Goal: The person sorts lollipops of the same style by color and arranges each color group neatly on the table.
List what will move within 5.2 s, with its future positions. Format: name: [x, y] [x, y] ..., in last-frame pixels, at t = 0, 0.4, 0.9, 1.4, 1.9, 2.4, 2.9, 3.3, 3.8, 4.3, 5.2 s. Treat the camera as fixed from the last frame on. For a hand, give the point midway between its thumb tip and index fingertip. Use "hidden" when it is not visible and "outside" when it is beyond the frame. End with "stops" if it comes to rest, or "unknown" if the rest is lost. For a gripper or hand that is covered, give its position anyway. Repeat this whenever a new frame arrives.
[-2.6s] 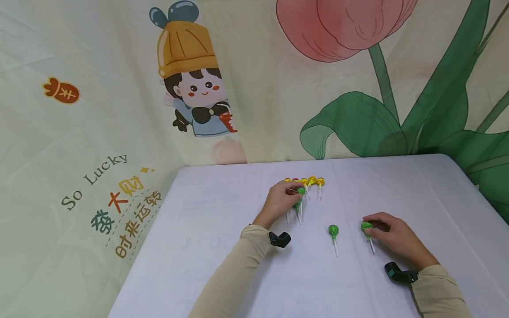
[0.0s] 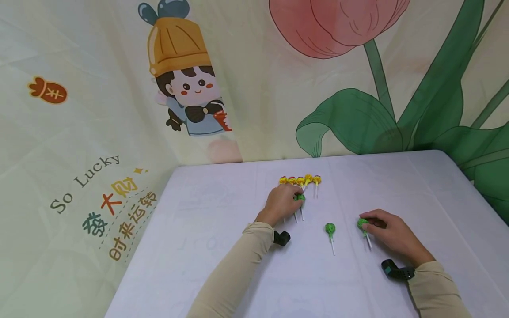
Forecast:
left hand: [289, 196] [288, 195] [288, 193] [289, 192] [289, 194] [292, 196] [302, 211] [308, 219] [311, 224] [314, 225] [316, 227]

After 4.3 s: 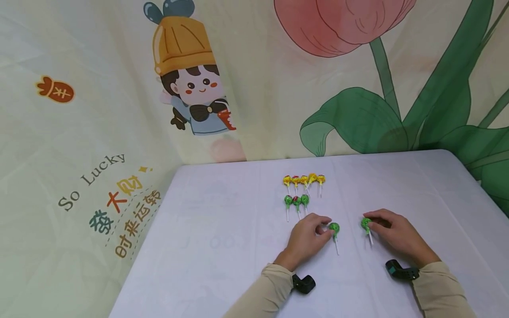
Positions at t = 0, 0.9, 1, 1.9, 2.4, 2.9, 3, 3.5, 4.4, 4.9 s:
green lollipop: [367, 226] [366, 226] [366, 226] [366, 227] [366, 225] [366, 219] [363, 217] [356, 212] [339, 200] [335, 195]
right hand: [349, 217] [348, 216] [348, 216] [348, 218] [349, 216] [350, 211] [349, 209] [341, 204] [323, 194] [319, 189]

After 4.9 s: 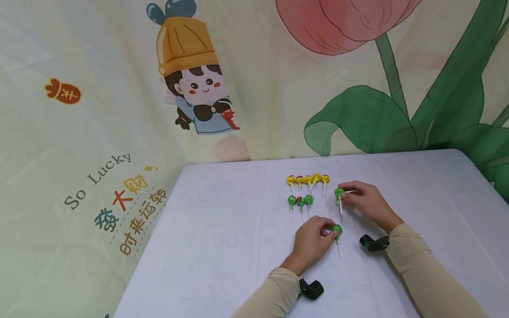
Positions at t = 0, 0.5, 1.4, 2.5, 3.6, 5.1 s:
green lollipop: [340, 195] [330, 194] [318, 196] [316, 201] stops
right hand: [324, 190] [315, 188] [303, 190] [302, 197] [309, 192] [331, 202]

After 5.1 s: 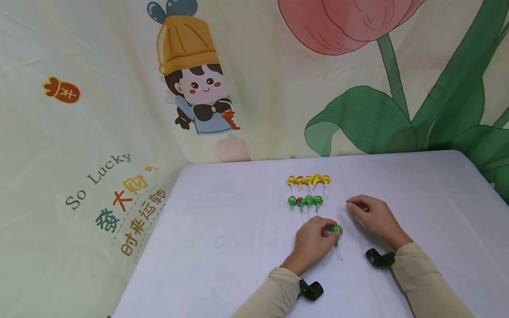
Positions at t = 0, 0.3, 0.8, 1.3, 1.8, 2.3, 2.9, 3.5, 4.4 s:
green lollipop: [338, 233] [335, 229] [333, 229] [348, 219] [348, 219] [347, 221] [348, 220] [348, 222] [342, 215]
left hand: [323, 227] [320, 224] [318, 223] [318, 215] [326, 213] [330, 211] [335, 214] [335, 219] [329, 209]
right hand: [332, 202] [335, 205] [339, 205] [340, 207] [338, 208] [336, 211] [339, 209] [341, 207] [349, 204]

